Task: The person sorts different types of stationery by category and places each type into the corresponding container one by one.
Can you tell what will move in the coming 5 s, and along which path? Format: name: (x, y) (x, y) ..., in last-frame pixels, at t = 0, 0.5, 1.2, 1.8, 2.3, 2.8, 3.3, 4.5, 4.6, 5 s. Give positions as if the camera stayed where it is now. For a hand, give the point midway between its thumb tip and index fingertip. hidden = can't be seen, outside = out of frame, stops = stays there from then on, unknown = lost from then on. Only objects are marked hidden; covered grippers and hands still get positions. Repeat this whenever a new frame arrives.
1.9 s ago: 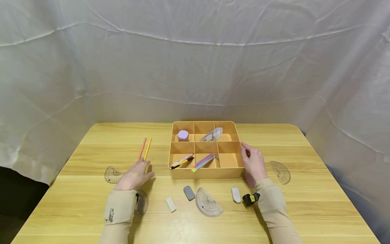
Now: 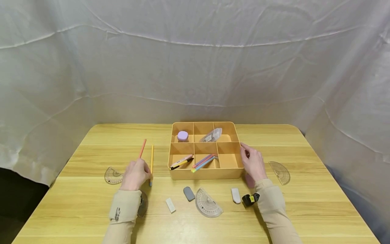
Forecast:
yellow pencil with blue eraser: (152, 164) (152, 164) (154, 164) (151, 152) (152, 143) (159, 134) (163, 137) (195, 150) (196, 153) (200, 157)
left hand: (152, 176) (152, 178) (151, 173) (148, 167) (148, 162) (150, 149) (155, 143) (184, 154) (186, 156) (192, 160)

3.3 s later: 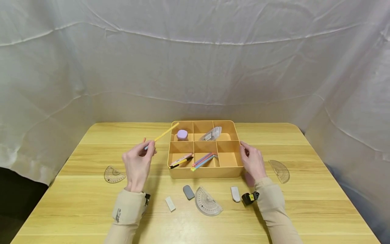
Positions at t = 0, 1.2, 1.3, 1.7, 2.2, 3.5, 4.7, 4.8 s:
yellow pencil with blue eraser: (162, 136) (194, 149) (196, 151) (199, 156) (203, 160) stops
red pencil with yellow eraser: (145, 140) (145, 140) (145, 140) (145, 140) (145, 140) (145, 140) (140, 156) (140, 156)
left hand: (155, 142) (183, 153) (185, 154) (191, 159) (198, 164) (198, 165) (141, 159) (140, 159)

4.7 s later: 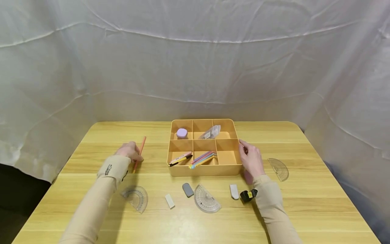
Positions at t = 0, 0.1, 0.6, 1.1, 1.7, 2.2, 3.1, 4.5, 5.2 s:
red pencil with yellow eraser: (140, 154) (140, 154) (141, 154) (146, 141) (172, 128) (183, 130) (195, 149) (199, 159) (199, 159)
left hand: (141, 157) (141, 158) (141, 157) (149, 148) (165, 140) (173, 142) (188, 151) (172, 147) (170, 148)

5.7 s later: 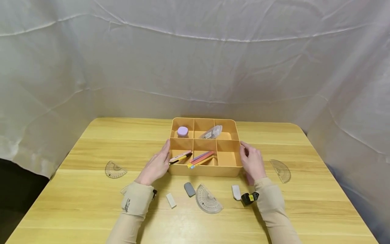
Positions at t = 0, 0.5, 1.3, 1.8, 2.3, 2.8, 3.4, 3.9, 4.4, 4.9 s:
clear brownish protractor: (281, 171) (281, 171) (281, 171) (281, 171) (281, 170) (268, 169) (264, 170) (263, 168) (258, 145) (242, 127)
right hand: (241, 144) (245, 145) (268, 169) (279, 173) (278, 171) (271, 170) (267, 174) (266, 172) (260, 147) (242, 128)

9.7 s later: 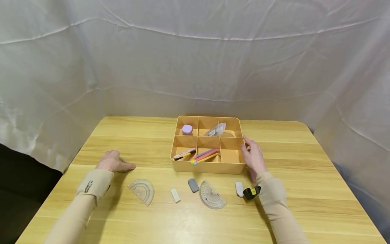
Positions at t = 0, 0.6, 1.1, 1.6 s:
small clear protractor with dark markings: (122, 163) (126, 157) (144, 136) (184, 121)
left hand: (129, 166) (135, 161) (151, 134) (188, 117)

